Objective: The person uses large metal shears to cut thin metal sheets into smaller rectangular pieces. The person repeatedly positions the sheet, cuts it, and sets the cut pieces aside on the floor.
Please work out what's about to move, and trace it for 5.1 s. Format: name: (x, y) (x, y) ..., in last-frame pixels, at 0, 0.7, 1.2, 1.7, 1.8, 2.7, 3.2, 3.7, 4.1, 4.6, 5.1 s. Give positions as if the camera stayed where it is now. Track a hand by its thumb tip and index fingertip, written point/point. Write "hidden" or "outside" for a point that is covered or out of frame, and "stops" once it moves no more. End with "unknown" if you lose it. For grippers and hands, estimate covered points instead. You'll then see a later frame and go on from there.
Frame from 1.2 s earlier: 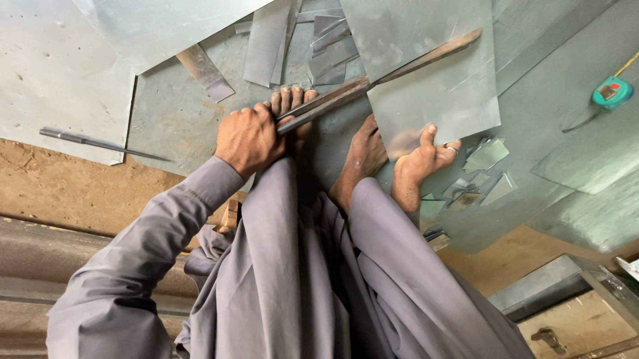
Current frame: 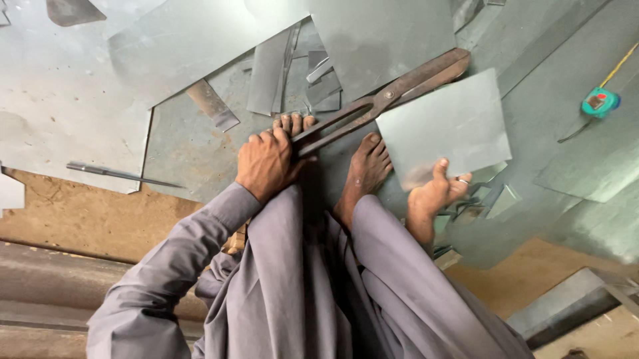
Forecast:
large metal shears: (379, 100) (245, 130) (245, 130) (245, 130) (245, 130) (245, 130) (245, 130) (245, 130) (245, 130) (301, 97) (301, 107)
square sheet metal piece: (444, 128) (429, 132) (399, 119) (376, 89) (370, 88) (362, 84) (360, 89) (357, 89) (354, 87) (402, 76) (371, 63)
large notched metal sheet: (245, 20) outside outside outside stops
left hand: (313, 162)/(277, 130) (285, 10)/outside outside (339, 148)/(363, 98) (336, 141)/(363, 100) (351, 148)/(382, 121) (350, 147)/(379, 121) (348, 146)/(375, 123) (331, 151)/(352, 122) (215, 184)/(212, 166) (209, 184)/(211, 162)
right hand: (442, 163)/(462, 167) (423, 167)/(437, 170) (395, 155)/(399, 143) (394, 147)/(402, 137) (398, 134)/(411, 123) (374, 137)/(404, 104) (377, 136)/(406, 103) (375, 138)/(406, 106) (366, 136)/(403, 106) (419, 102)/(429, 98) (387, 99)/(424, 91)

